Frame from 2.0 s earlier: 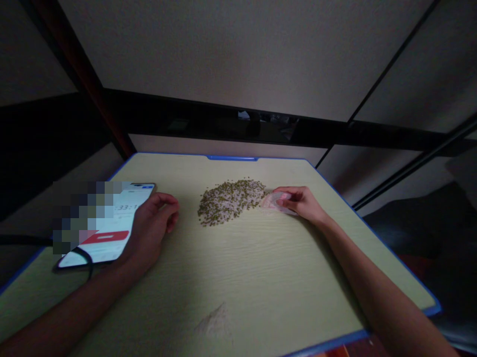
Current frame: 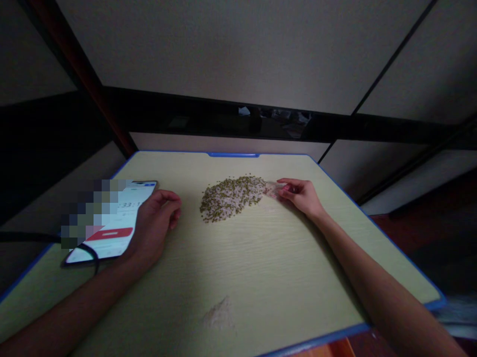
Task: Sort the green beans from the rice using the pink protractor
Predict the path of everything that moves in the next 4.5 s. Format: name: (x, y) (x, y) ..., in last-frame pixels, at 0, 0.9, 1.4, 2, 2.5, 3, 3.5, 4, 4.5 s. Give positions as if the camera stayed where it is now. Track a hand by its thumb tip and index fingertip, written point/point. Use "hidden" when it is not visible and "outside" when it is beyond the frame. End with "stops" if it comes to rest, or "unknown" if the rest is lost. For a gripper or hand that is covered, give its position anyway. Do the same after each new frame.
translucent pink protractor: (275, 189) (276, 191) (275, 189) (276, 191) (276, 193) (278, 195) (277, 197) (276, 199) (277, 196)
right hand: (277, 191)/(274, 184) (279, 194)/(274, 187) (278, 191)/(274, 184) (278, 194)/(274, 187) (279, 195)/(274, 188) (279, 197)/(273, 189) (279, 199)/(273, 191) (277, 201)/(270, 193) (279, 197)/(273, 189)

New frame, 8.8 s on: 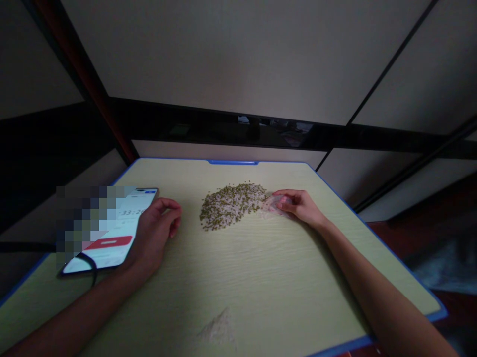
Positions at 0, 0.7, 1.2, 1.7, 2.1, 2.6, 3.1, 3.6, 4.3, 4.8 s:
left hand: (183, 211)/(179, 210) (172, 202)/(164, 195) (183, 211)/(175, 201) (182, 213)/(177, 204) (184, 213)/(178, 203) (184, 213)/(179, 204) (185, 212)/(180, 203) (185, 213)/(181, 204) stops

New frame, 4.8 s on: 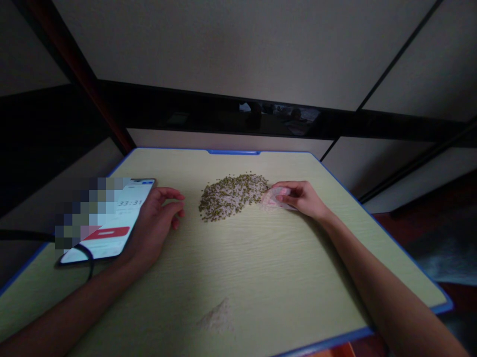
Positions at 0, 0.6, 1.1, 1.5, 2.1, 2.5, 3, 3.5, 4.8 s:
left hand: (182, 205)/(179, 197) (182, 204)/(181, 198) (183, 205)/(181, 198) (183, 205)/(181, 198) (180, 203)/(176, 196) (215, 247)/(194, 261) stops

